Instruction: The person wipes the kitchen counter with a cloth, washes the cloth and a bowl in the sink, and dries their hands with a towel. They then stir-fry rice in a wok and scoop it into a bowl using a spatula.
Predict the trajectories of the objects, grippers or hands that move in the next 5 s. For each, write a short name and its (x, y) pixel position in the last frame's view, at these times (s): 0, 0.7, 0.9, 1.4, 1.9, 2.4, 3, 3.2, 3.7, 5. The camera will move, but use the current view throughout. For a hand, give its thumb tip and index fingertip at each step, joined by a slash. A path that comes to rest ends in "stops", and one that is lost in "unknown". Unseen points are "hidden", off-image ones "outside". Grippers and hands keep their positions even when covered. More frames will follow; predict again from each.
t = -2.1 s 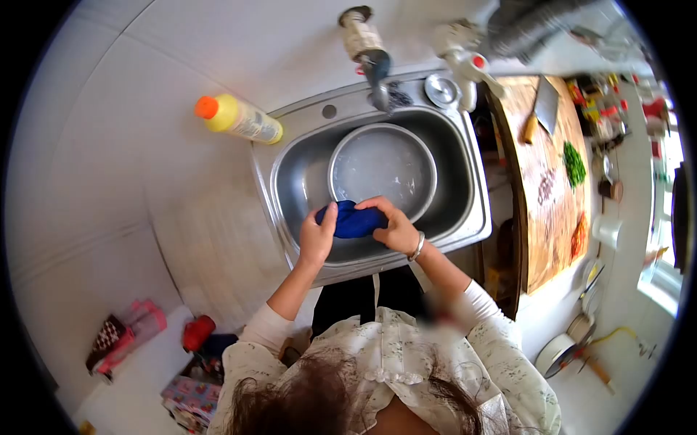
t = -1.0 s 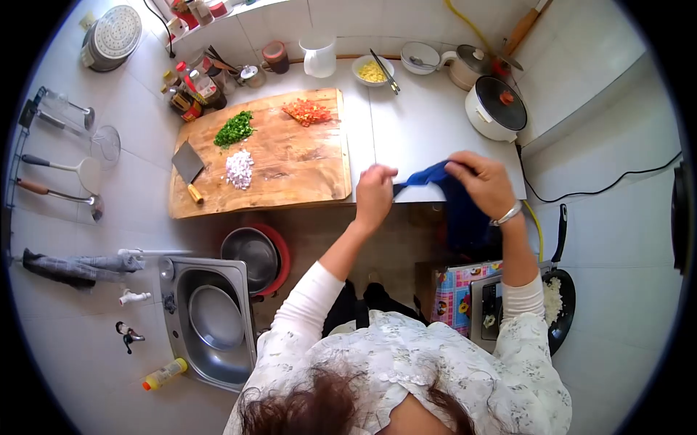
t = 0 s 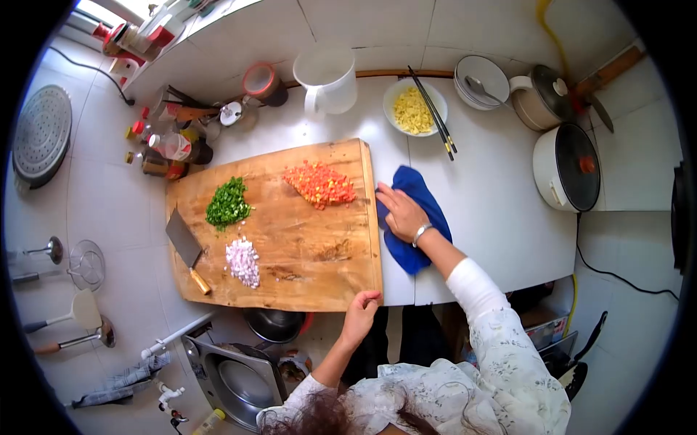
blue cloth: (414, 220) (501, 198) (497, 166) (475, 154) (405, 102) (442, 165) (507, 190) (543, 244) (508, 263) (280, 425)
white bowl of scrambled egg with chopsticks: (415, 108) (418, 108) (414, 107) (412, 115) (391, 151) (398, 133) (405, 115) (404, 110) (405, 104) (405, 104)
left hand: (376, 298)/(379, 292) (410, 139)/(407, 128) (411, 129)/(410, 122) (411, 141)/(411, 129) (395, 189)/(383, 162) (400, 171)/(391, 146) (401, 143)/(397, 125) (401, 136)/(397, 120) (366, 156)/(373, 151) outside/(263, 429)
right hand: (390, 214)/(380, 194) (491, 187)/(497, 169) (479, 147)/(493, 135) (448, 145)/(460, 119) (371, 102)/(375, 81) (419, 179)/(407, 159) (499, 195)/(504, 174) (542, 238)/(547, 218) (496, 255)/(513, 253) (286, 412)/(274, 407)

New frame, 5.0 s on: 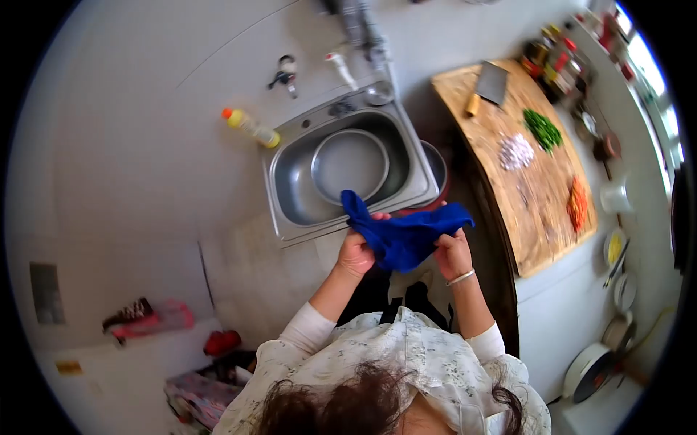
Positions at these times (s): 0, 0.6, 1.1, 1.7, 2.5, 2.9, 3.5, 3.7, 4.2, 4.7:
blue cloth: (405, 234) (325, 155) (330, 175) (341, 170) (325, 161) (335, 163) (333, 168) (338, 166) stops
left hand: (369, 232)/(376, 213) (299, 178)/(303, 178) (338, 170)/(345, 178) (350, 167)/(356, 166) (320, 162)/(330, 157) (316, 159)/(328, 165) (332, 168)/(338, 163) (332, 171)/(334, 169) (327, 159)/(346, 162) (338, 165)/(341, 165)
right hand: (436, 237)/(437, 221) (357, 151)/(358, 142) (351, 168)/(344, 155) (335, 151)/(348, 155) (314, 165)/(327, 167) (337, 165)/(347, 153) (320, 161)/(329, 163) (330, 152)/(340, 151) (342, 175)/(347, 168) (342, 150)/(346, 143)

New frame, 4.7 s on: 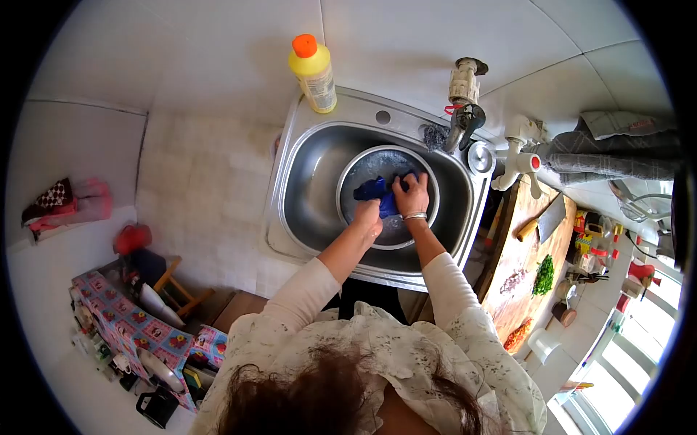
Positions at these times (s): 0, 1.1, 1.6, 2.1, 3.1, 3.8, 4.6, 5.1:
blue cloth: (383, 194) (382, 182) (377, 201) (378, 188) (373, 195) (374, 192) (408, 212) (406, 210)
left hand: (382, 191)/(383, 188) (406, 182)/(390, 162) (354, 168)/(375, 174) (376, 188)/(368, 194) (379, 181)/(384, 193) (378, 187)/(375, 197) (398, 210)/(409, 203) (398, 224)/(397, 230)
right hand: (399, 179)/(407, 172) (391, 216)/(393, 205) (365, 200)/(369, 190) (388, 186)/(404, 170) (376, 191)/(387, 182) (393, 201)/(398, 185) (427, 200)/(408, 181) (401, 190)/(404, 183)

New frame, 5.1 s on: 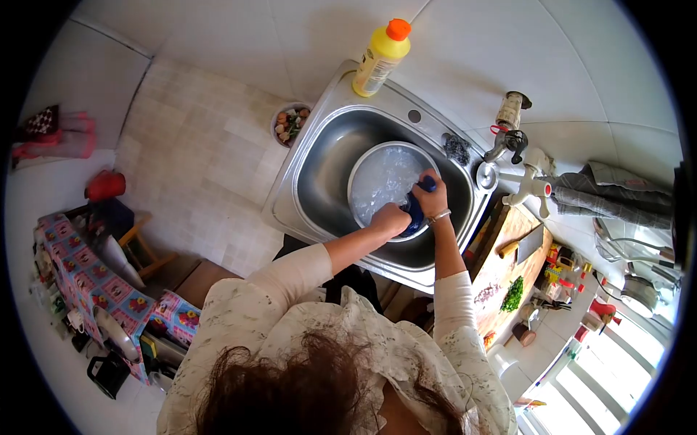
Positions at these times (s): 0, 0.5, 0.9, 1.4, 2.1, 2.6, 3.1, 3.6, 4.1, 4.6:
blue cloth: (416, 207) (410, 219) (400, 206) (426, 215) (428, 221) (411, 214) (420, 218) (400, 224) (440, 218) (440, 227)
left hand: (406, 218)/(403, 224) (392, 218)/(393, 211) (414, 181)/(407, 195) (427, 200)/(425, 191) (439, 268)/(445, 266) (417, 255)/(417, 250) (399, 220)/(424, 232) (414, 192)/(410, 203) (445, 216)/(448, 205) (437, 261)/(457, 251)
right hand: (415, 186)/(420, 181) (408, 218)/(409, 213) (408, 232)/(403, 226) (438, 210)/(440, 220) (408, 200)/(427, 212) (397, 182)/(402, 200) (424, 202)/(418, 203) (398, 239)/(399, 238) (455, 209)/(452, 200) (423, 196)/(416, 194)

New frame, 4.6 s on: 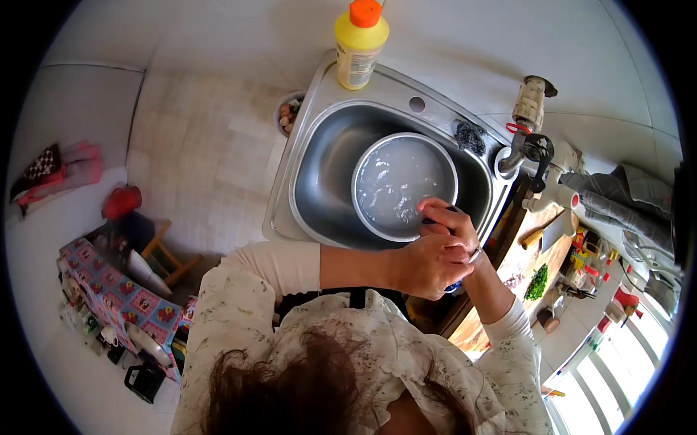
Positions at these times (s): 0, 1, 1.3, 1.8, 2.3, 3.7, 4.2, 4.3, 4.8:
blue cloth: (446, 245) (407, 197) (401, 197) (431, 219) (498, 338) (576, 321) (637, 276) (648, 260) (655, 239)
left hand: (444, 280)/(465, 273) (404, 209)/(389, 168) (389, 179)/(387, 182) (426, 229)/(416, 225) (470, 276)/(466, 271) unknown
right hand: (427, 209)/(419, 206) (466, 181)/(432, 180) (466, 251)/(452, 215) (477, 316)/(486, 305) (545, 391)/(554, 384) unknown

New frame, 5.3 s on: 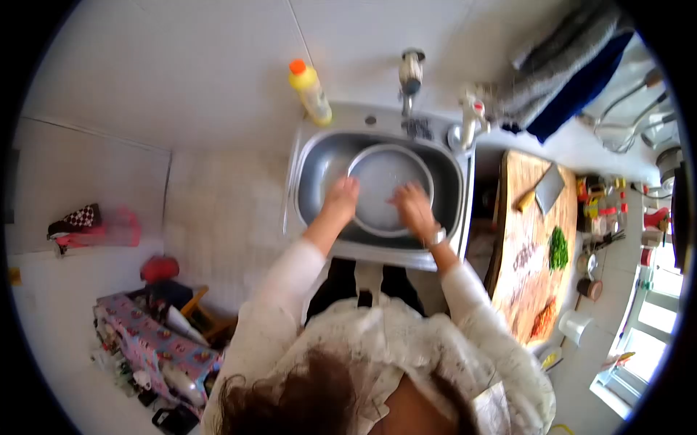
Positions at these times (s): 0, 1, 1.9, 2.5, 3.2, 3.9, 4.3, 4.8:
metal basin with green outside: (389, 189) (407, 185) (406, 179) (395, 179) (407, 165) (403, 170) (401, 169) (394, 170)
left hand: (369, 205)/(354, 184) (297, 192)/(288, 172) (320, 190)/(316, 169) (316, 198)/(312, 177) (318, 201)/(314, 182) stops
right hand: (404, 203)/(404, 199) (449, 212)/(451, 174) (450, 222)/(456, 190) (447, 217)/(449, 185) (459, 212)/(466, 179) (455, 214)/(460, 181) (454, 212)/(459, 179) (449, 209)/(453, 178)

